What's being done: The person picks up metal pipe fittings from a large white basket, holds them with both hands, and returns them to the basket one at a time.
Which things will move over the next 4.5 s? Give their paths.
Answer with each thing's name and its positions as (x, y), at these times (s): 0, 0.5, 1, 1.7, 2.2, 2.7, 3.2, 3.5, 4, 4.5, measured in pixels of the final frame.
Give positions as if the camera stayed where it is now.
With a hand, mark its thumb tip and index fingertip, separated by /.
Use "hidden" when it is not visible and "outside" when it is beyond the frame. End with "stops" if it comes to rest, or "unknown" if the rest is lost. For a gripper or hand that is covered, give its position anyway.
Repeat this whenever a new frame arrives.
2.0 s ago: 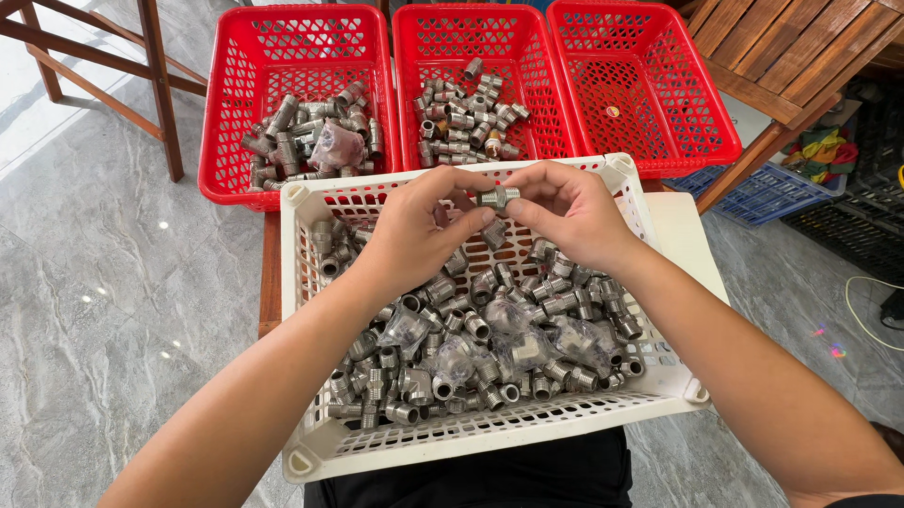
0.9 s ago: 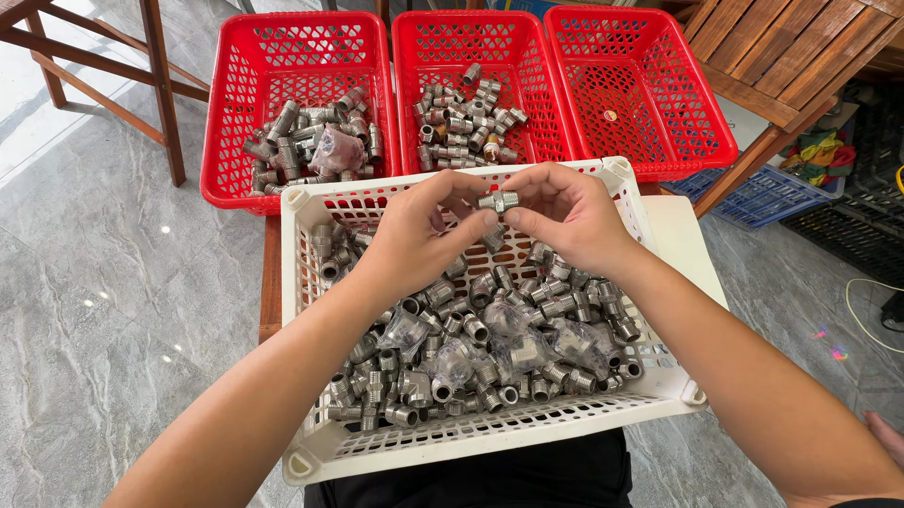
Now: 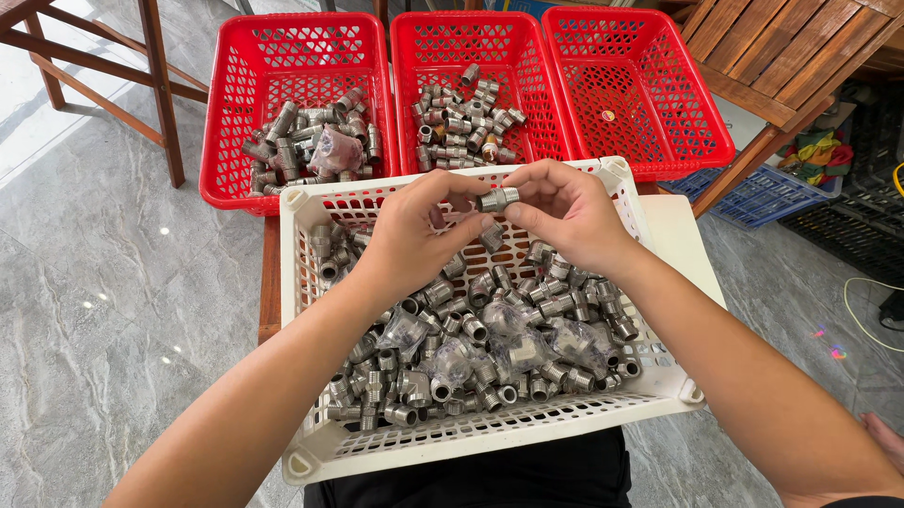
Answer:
left hand: (484, 217)/(482, 186) (491, 225)/(483, 198) (492, 242)/(473, 218) (495, 228)/(504, 189) (502, 237)/(493, 184) (507, 224)/(506, 192) (497, 227)/(491, 159) (511, 234)/(504, 195) (490, 204)/(491, 179) (499, 230)/(486, 171)
right hand: (507, 215)/(505, 185) (506, 215)/(502, 187) (499, 232)/(501, 190) (504, 233)/(503, 195) (510, 211)/(507, 183) (495, 229)/(505, 200) (503, 222)/(506, 185) (499, 227)/(501, 193) (493, 225)/(496, 190) (505, 215)/(493, 192)

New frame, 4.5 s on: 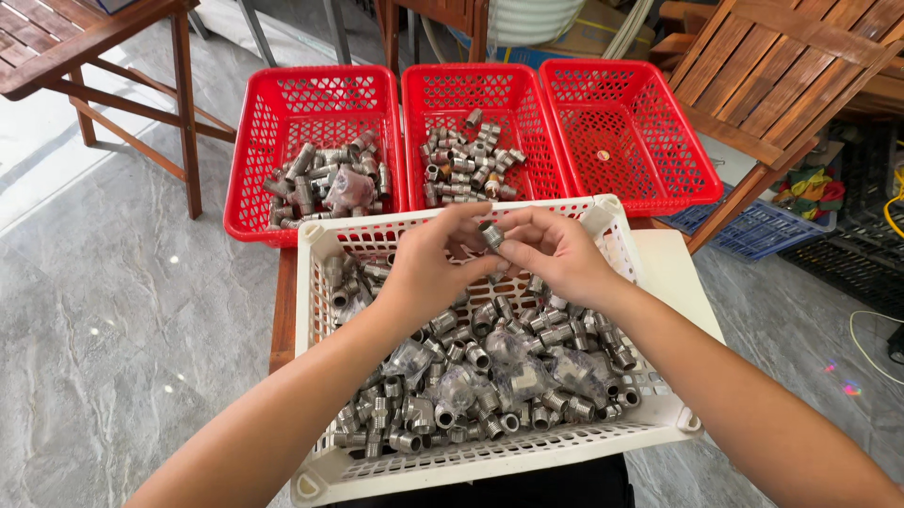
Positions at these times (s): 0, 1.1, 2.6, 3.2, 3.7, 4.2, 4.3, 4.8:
straight threaded metal pipe fitting: (493, 236) (479, 131) hidden hidden hidden hidden hidden hidden
straight threaded metal pipe fitting: hidden hidden (557, 252) (498, 239) stops
left hand: (501, 263)/(488, 208) (471, 145)/(473, 124) (516, 311)/(519, 302) (493, 260)/(494, 228) (496, 256)/(498, 229) stops
right hand: (506, 248)/(495, 227) (481, 139)/(479, 118) (560, 267)/(555, 248) (507, 249)/(504, 231) (509, 252)/(505, 222) (511, 256)/(510, 228) stops

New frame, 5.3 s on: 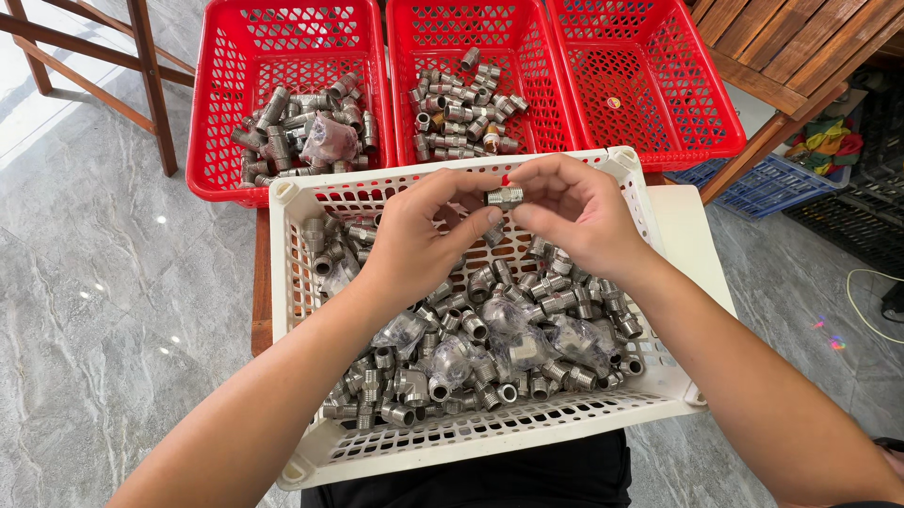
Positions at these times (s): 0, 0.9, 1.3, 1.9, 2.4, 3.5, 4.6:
left hand: (497, 208)/(497, 179) (501, 210)/(501, 184) (504, 212)/(497, 178) (497, 209)/(497, 182) (498, 221)/(499, 206) (514, 237)/(501, 192) (513, 225)/(504, 181)

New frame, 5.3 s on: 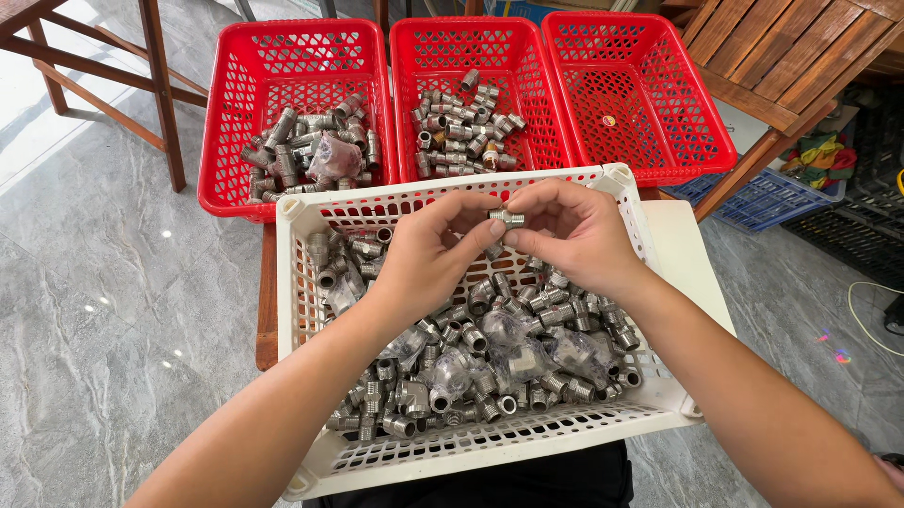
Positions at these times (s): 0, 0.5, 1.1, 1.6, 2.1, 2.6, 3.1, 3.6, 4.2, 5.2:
straight threaded metal pipe fitting: (506, 219) (501, 151) hidden hidden hidden hidden hidden hidden hidden hidden
left hand: (500, 225)/(499, 205) (496, 158)/(496, 136) (462, 129)/(465, 122) (519, 285)/(519, 272) (497, 282)/(502, 275) (493, 214)/(491, 190) (498, 206)/(496, 182) (502, 206)/(499, 186) (501, 209)/(499, 182) (505, 215)/(503, 186)
right hand: (501, 238)/(507, 207) (507, 171)/(511, 142) (487, 118)/(479, 116) (588, 241)/(575, 239) (574, 229)/(577, 221) (516, 202)/(510, 183) (516, 207)/(515, 173) (507, 214)/(510, 178) (518, 208)/(519, 175) (513, 204)/(513, 174)

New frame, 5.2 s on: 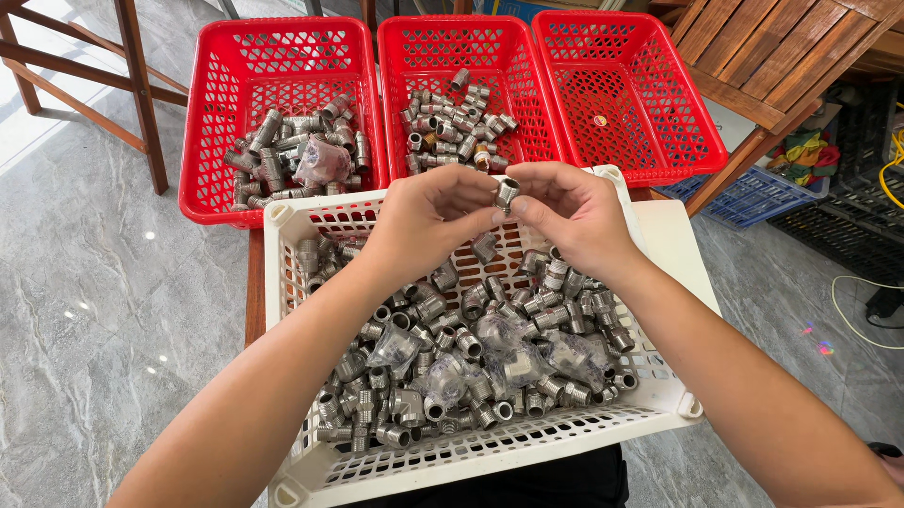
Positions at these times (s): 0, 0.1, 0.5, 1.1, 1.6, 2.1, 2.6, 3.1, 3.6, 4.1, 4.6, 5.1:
straight threaded metal pipe fitting: (506, 193) (508, 197) (505, 206) (511, 203) (507, 200) (501, 197) (509, 190) (507, 186) (481, 138) hidden hidden hidden
left hand: (501, 216)/(498, 187) (503, 223)/(498, 189) (510, 228)/(503, 190) (510, 211)/(505, 186) (501, 220)/(512, 175) (506, 222)/(497, 177) (508, 209)/(501, 183) (502, 206)/(499, 174) (475, 154)/(475, 128) (421, 129)/(427, 124) (480, 196)/(475, 187) (479, 307)/(479, 301)
right hand: (508, 205)/(508, 174) (505, 211)/(503, 187) (497, 223)/(500, 190) (500, 218)/(508, 186) (500, 223)/(502, 193) (514, 216)/(507, 189) (515, 200)/(513, 168) (510, 207)/(511, 176) (484, 156)/(486, 127) (458, 126)/(455, 124) (497, 193)/(490, 189) (498, 295)/(500, 288)

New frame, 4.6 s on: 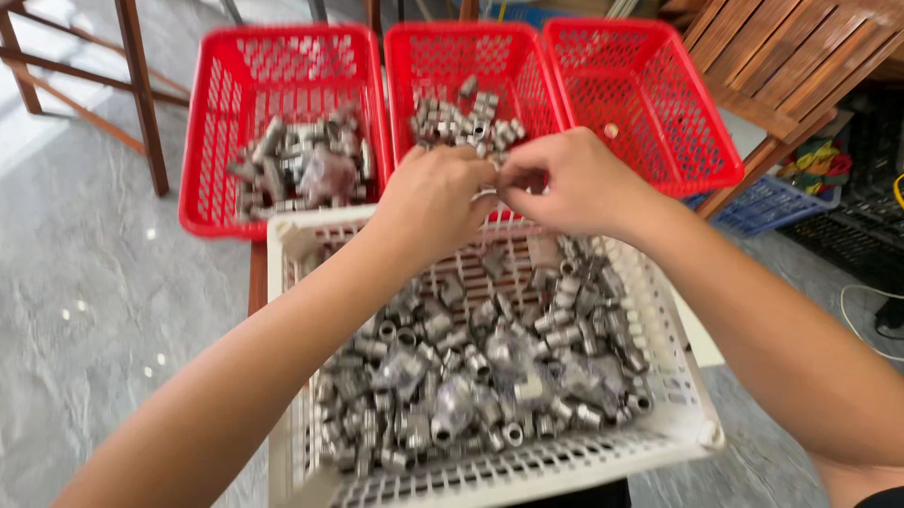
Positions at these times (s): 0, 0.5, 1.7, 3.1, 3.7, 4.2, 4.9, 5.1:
left hand: (490, 204)/(484, 195) (487, 317)/(486, 310) (508, 242)/(509, 222) (515, 241)/(509, 203) (511, 235)/(507, 202) (510, 237)/(506, 206) stops
right hand: (508, 201)/(501, 197) (507, 306)/(509, 298) (516, 240)/(525, 213) (521, 228)/(521, 200) (519, 232)/(519, 200) (520, 229)/(522, 197) (519, 232)/(524, 189) (517, 231)/(520, 200)

